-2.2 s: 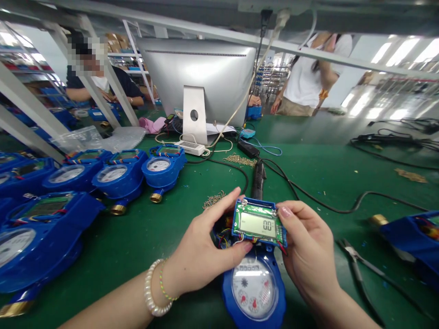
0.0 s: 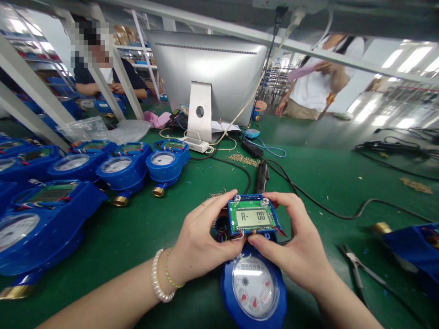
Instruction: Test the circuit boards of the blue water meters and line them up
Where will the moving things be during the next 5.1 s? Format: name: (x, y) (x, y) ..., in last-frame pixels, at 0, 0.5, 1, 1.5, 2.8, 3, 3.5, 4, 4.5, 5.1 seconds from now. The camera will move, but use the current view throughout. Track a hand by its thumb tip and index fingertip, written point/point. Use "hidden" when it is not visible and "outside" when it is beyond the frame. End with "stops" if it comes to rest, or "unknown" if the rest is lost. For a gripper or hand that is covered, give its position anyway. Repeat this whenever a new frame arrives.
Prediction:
green LCD circuit board in blue tray: (252, 218) (264, 220) (263, 222) (260, 224) stops
left hand: (238, 231)/(236, 192) (250, 251)/(245, 190) (238, 236)/(246, 198) (232, 237)/(242, 197) (235, 234)/(244, 198) (232, 237)/(244, 200) (230, 235)/(244, 202) (234, 239)/(245, 201) (230, 236)/(245, 204) (236, 233)/(246, 200)

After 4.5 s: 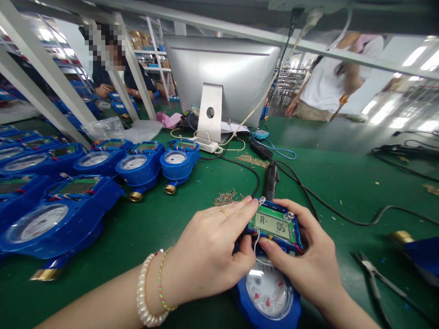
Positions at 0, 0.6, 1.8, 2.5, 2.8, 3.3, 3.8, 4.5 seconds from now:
left hand: (245, 235)/(259, 204) (251, 232)/(261, 200) (249, 237)/(257, 202) (247, 237)/(258, 200) (248, 236)/(257, 201) (243, 237)/(259, 203) (250, 238)/(261, 204) (261, 257)/(260, 200)

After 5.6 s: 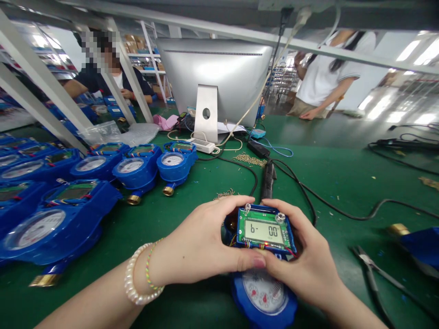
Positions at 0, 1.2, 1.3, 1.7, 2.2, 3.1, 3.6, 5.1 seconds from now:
green LCD circuit board in blue tray: (265, 231) (248, 217) (248, 218) (250, 219) (246, 218) (242, 215) (250, 225) (249, 223)
left hand: (266, 263)/(256, 201) (249, 230)/(239, 194) (248, 228)/(239, 194) (250, 230)/(244, 197) (244, 228)/(240, 196) (242, 223)/(236, 194) (241, 231)/(249, 203) (246, 232)/(244, 198)
right hand: (256, 248)/(266, 206) (284, 232)/(285, 232) (286, 230)/(287, 229) (287, 225)/(284, 229) (292, 224)/(275, 222) (286, 221)/(276, 219) (279, 222)/(280, 228) (290, 226)/(285, 229)

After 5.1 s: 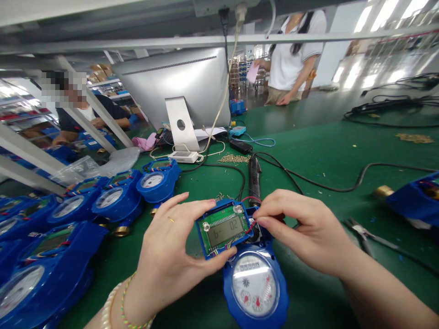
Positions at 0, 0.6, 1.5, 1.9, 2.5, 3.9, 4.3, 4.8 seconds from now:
green LCD circuit board in blue tray: (224, 229) (224, 230) (222, 229) (226, 243) (234, 240) (235, 235) (242, 236) (251, 244)
left hand: (225, 239)/(214, 205) (224, 242)/(214, 207) (228, 251)/(216, 205) (232, 265)/(215, 212) (242, 265)/(219, 212) (248, 263)/(224, 212) (249, 269)/(231, 208) (256, 263)/(238, 215)
right hand: (264, 222)/(259, 226) (265, 222)/(256, 222) (268, 225)/(267, 226) (261, 241)/(259, 242) (247, 237)/(246, 255) (268, 244)/(251, 194) (255, 259)/(243, 207) (239, 284)/(234, 208)

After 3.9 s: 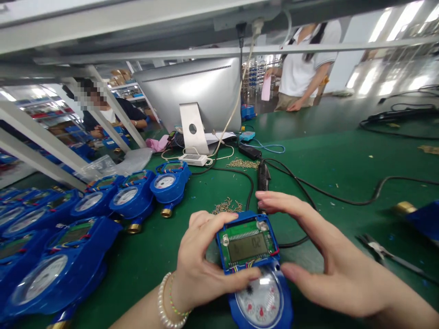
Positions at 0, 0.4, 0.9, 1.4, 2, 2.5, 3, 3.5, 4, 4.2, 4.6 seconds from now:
green LCD circuit board in blue tray: (247, 243) (253, 245) (263, 253) (260, 252) (269, 251) (269, 241) (263, 220) (258, 220) (258, 224) (256, 224) (260, 223)
left hand: (260, 272)/(237, 219) (260, 278)/(243, 216) (267, 273)/(250, 223) (254, 284)/(244, 220) (239, 232)/(229, 237) (240, 235)/(240, 245) (233, 267)/(223, 251) (249, 251)/(236, 248) (251, 246)/(243, 250) (248, 253)/(240, 253) (264, 252)/(243, 249)
right hand: (279, 255)/(265, 203) (267, 269)/(256, 215) (249, 293)/(247, 216) (245, 287)/(250, 224) (258, 264)/(261, 223) (255, 256)/(259, 214) (252, 237)/(249, 200) (246, 241)/(244, 206) (249, 241)/(246, 210) (244, 238)/(242, 209) (247, 238)/(245, 210)

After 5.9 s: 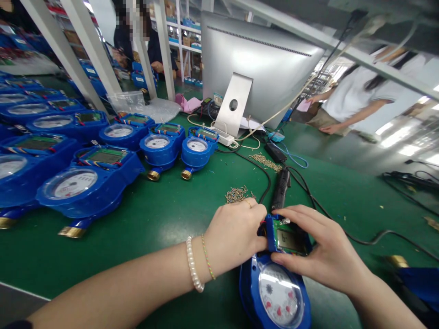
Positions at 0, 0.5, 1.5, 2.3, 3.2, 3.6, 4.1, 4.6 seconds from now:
left hand: (266, 231)/(258, 227) (269, 236)/(263, 237) unknown
right hand: (274, 253)/(277, 217) (275, 254)/(279, 216) (269, 250)/(273, 217) (272, 251)/(277, 216) (272, 254)/(277, 217) (271, 252)/(275, 218) (268, 252)/(271, 218) (266, 249)/(266, 218)

